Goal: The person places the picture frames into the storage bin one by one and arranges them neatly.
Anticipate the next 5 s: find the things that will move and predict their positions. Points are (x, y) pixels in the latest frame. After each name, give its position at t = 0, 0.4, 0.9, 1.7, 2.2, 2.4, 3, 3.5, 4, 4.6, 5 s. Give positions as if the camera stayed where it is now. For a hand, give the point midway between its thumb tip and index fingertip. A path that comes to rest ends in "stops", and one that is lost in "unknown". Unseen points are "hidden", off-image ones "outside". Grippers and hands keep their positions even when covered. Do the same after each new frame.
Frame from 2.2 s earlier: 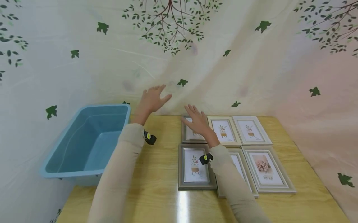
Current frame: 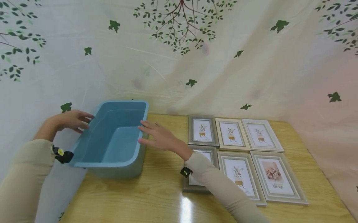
blue plastic storage bin: (112, 139) (130, 133) (144, 131) (158, 130) stops
left hand: (91, 124) (109, 119) (124, 116) (137, 116) (138, 116) (137, 114) stops
right hand: (140, 133) (157, 128) (170, 126) (186, 127) (186, 127) (186, 127) (210, 113) (250, 112) (269, 122) (272, 128) (271, 131)

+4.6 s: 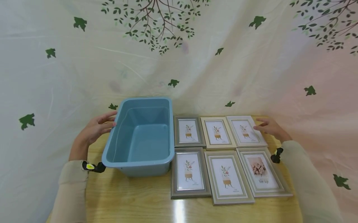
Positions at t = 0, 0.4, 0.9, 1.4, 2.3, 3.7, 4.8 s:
white picture frame: (246, 131) (246, 131) (245, 130) (245, 130) (246, 128) (246, 124) (247, 123)
right hand: (255, 123) (255, 126) (253, 127) (253, 127) (255, 123) (255, 115) (259, 111)

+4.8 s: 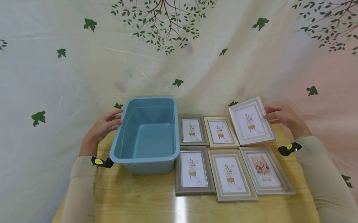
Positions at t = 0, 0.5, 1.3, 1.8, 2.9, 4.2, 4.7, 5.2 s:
white picture frame: (251, 121) (250, 116) (238, 106) (225, 101) (192, 88) (150, 90) (148, 98) (149, 103)
right hand: (262, 111) (264, 107) (255, 98) (242, 95) (211, 80) (167, 83) (161, 89) (158, 95)

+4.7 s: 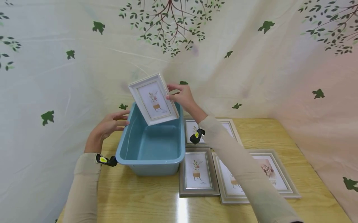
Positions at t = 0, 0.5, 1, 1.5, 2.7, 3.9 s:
white picture frame: (154, 99) (154, 105) (154, 106) (154, 105) (156, 116) (159, 117)
right hand: (166, 91) (163, 96) (162, 99) (163, 98) (165, 107) (168, 101)

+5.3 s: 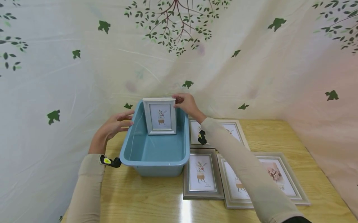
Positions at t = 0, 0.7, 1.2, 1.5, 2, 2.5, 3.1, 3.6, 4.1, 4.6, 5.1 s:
right hand: (174, 101) (174, 101) (178, 99) (184, 98) (210, 104) (232, 115) (243, 121) (241, 127) (239, 128) stops

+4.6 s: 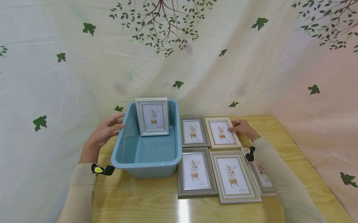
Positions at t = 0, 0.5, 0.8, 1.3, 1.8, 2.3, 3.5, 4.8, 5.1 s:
cream picture frame: (222, 133) (222, 132) (221, 132) (222, 133) (224, 132) (224, 131) (227, 131) (216, 114) (210, 111)
right hand: (229, 126) (229, 125) (228, 125) (229, 126) (231, 123) (231, 121) (238, 117) (232, 101) (227, 98)

